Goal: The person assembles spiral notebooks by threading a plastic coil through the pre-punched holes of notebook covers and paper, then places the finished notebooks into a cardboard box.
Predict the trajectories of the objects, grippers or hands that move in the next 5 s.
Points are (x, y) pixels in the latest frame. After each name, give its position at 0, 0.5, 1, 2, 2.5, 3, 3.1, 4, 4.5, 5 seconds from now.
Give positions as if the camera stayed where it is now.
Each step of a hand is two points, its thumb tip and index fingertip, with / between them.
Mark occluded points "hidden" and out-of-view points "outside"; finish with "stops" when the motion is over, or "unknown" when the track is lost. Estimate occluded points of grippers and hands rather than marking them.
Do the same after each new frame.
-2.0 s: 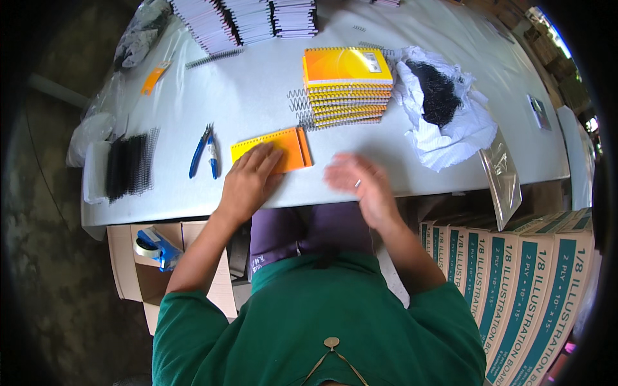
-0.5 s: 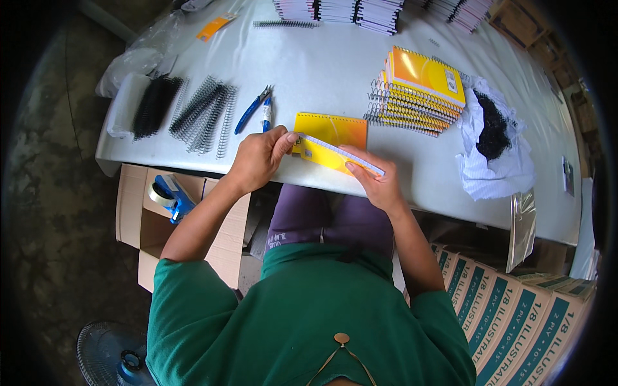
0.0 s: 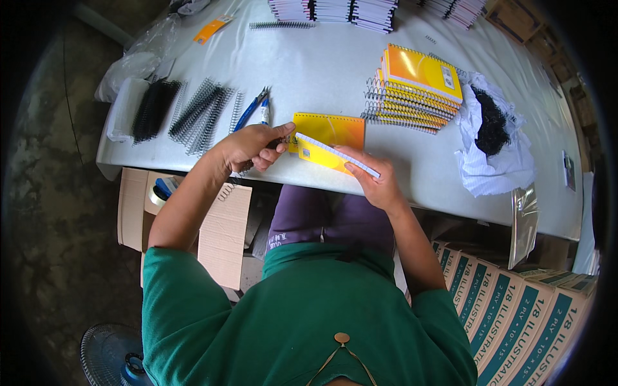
yellow-orange notebook: (332, 156) (333, 154) (333, 157) (325, 180) (317, 185) (320, 164) (319, 163) (420, 74) (415, 74) (409, 74)
black spiral coil: (247, 166) (248, 156) (264, 127) (283, 147) (265, 156) (294, 145) (293, 146) (424, 56) (418, 55) (409, 90)
left hand: (293, 121)/(275, 150) (296, 123)/(285, 146) (296, 133)/(290, 132) (322, 208)/(307, 160) (326, 215)/(325, 174) (339, 188)/(349, 172) (339, 187)/(351, 171) (384, 66)/(374, 72) (368, 70)/(372, 84) (380, 24)/(398, 59)
right hand: (347, 166)/(338, 149) (347, 164)/(341, 145) (347, 166)/(340, 152) (338, 189)/(327, 164) (322, 189)/(330, 145) (326, 177)/(345, 131) (325, 175)/(343, 132) (458, 91)/(455, 80) (454, 88)/(456, 87) (458, 123)/(433, 105)

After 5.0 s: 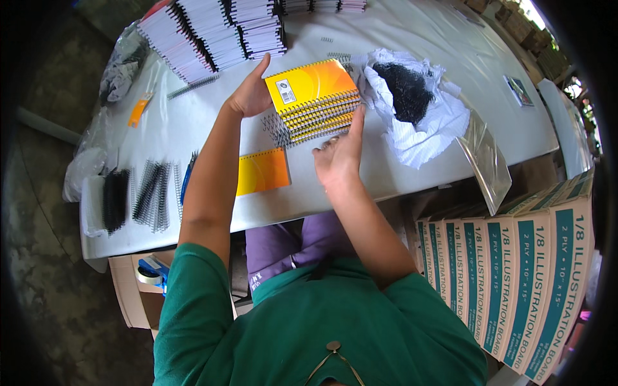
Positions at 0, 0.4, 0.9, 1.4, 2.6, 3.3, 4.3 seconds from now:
yellow-orange notebook: (311, 85) (321, 93) (313, 89) stops
yellow-orange notebook: (260, 172) (260, 172) (260, 172) (260, 172) (254, 188) (259, 188) (253, 210)
black spiral coil: (315, 100) (321, 113) (315, 110) stops
black spiral coil: (178, 190) (178, 190) (178, 190) (178, 190) (165, 198) (203, 199) (207, 203)
left hand: (266, 53)/(298, 76) (304, 66)/(316, 86) (234, 82)/(267, 75) (254, 122)/(268, 122) (178, 174)/(172, 174) (215, 191)/(221, 204) (248, 212)/(198, 187)
right hand: (367, 110)/(343, 104) (345, 76)/(308, 78) (381, 89)/(377, 79) (370, 103)/(363, 88) (271, 187)/(261, 178) (275, 186)/(264, 176) (271, 208)/(253, 197)

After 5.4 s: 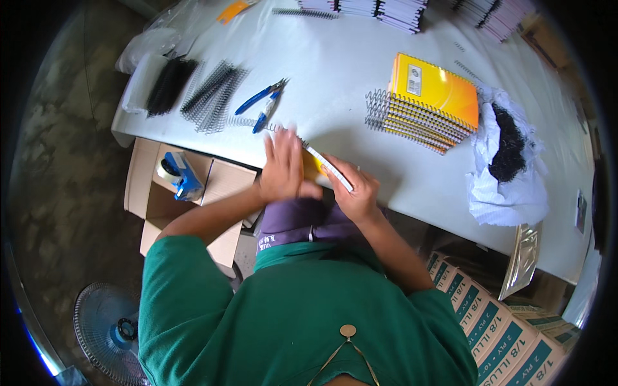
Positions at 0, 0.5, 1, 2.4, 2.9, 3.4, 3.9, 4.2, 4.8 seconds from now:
yellow-orange notebook: (321, 167) (326, 163) (321, 163) (317, 165) (311, 163) (297, 160) (304, 160) (306, 163) (455, 95)
black spiral coil: (266, 126) (274, 138) (261, 120) (278, 134) (280, 141) (295, 150) (289, 144) (284, 156) (466, 78)
left hand: (316, 198)/(294, 140) (315, 159)/(250, 82) (326, 140)/(301, 133) (315, 185)/(306, 124) (319, 203)/(302, 138) (325, 216)/(323, 166) (323, 171)/(333, 162) (328, 171)/(334, 159) (442, 106)/(444, 79)
right hand: (328, 171)/(329, 155) (332, 167)/(332, 156) (325, 164)/(322, 146) (321, 168)/(318, 150) (316, 167)/(317, 136) (313, 169)/(333, 123) (316, 164)/(339, 119) (320, 166)/(338, 121) (495, 132)/(496, 112)

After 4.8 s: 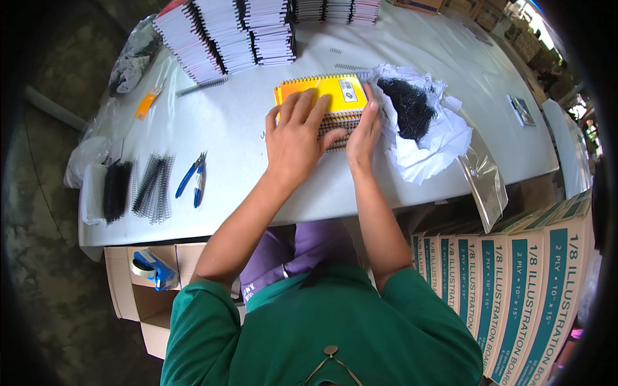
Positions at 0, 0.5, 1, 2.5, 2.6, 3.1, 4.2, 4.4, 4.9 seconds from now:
stack of unbound yellow notebooks: hidden hidden hidden (174, 269) (170, 278) (115, 317) (211, 114) (211, 114) (226, 127)
yellow-orange notebook: hidden hidden hidden hidden hidden hidden (242, 193) (243, 198) (254, 215)
black spiral coil: (323, 78) (299, 81) stops
left hand: (320, 112)/(310, 90) (261, 126)/(258, 121) (154, 299)/(157, 296) (165, 274)/(170, 270) (161, 276)/(166, 272) (114, 327)/(113, 318) (178, 180)/(169, 164) (165, 133)/(157, 127) (218, 126)/(223, 124)
right hand: (374, 102)/(373, 86) (365, 105)/(367, 91) (222, 215)/(215, 177) (220, 210)/(209, 182) (216, 212)/(204, 184) (207, 228)/(193, 201) (253, 187)/(243, 178) (256, 197)/(243, 186) (266, 217)/(253, 207)

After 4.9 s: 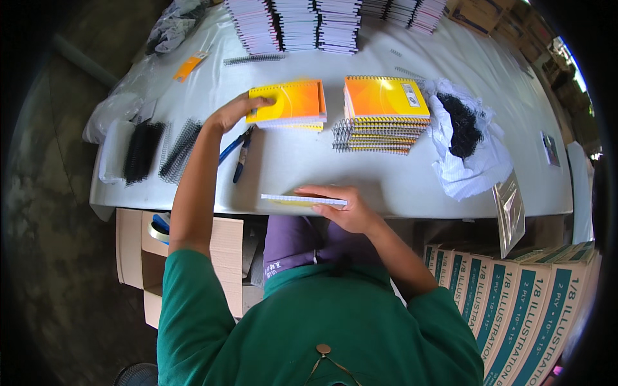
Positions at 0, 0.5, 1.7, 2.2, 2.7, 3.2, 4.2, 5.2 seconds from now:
stack of unbound yellow notebooks: (287, 104) (301, 121) stops
yellow-orange notebook: (303, 201) (305, 181) (298, 193) (287, 209) (285, 203) (274, 190) (330, 201) (385, 90)
black spiral coil: hidden (187, 146) (245, 167) (251, 193) (256, 187) (263, 179) (298, 183) (383, 105)
left hand: (274, 102)/(275, 100) (192, 134)/(185, 135) (291, 212)/(272, 166) (292, 224)/(251, 176) (293, 246)/(293, 204) (313, 215)/(314, 188) (340, 194)/(341, 181) (373, 111)/(362, 98)
right hand: (316, 204)/(303, 192) (317, 188)/(307, 173) (312, 195)/(302, 178) (307, 208)/(290, 195) (296, 209)/(285, 178) (297, 198)/(307, 151) (321, 197)/(334, 151) (427, 109)/(425, 88)

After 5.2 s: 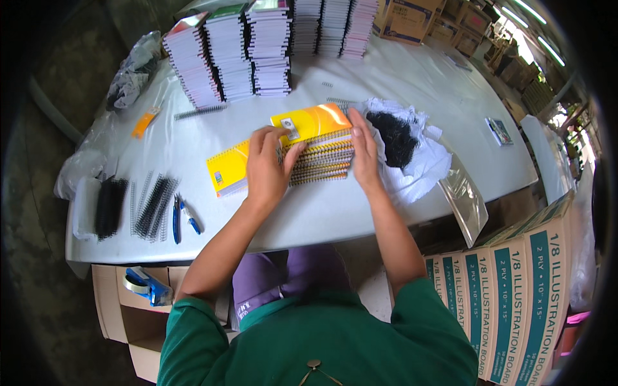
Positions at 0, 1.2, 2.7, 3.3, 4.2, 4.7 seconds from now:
yellow-orange notebook: hidden (261, 209) (252, 237) (253, 239) (248, 240) (245, 237)
black spiral coil: hidden (148, 197) (216, 223) (219, 226) (223, 232) (226, 235)
left hand: (301, 145)/(290, 136) (156, 181)/(151, 178) (260, 266)/(221, 229) (269, 270)/(241, 238) (267, 245)/(266, 228) (266, 241)/(269, 220)
right hand: (354, 132)/(349, 112) (270, 215)/(262, 201) (263, 240)/(249, 226) (265, 241)/(249, 224) (255, 243)/(256, 199) (258, 237)/(256, 198)

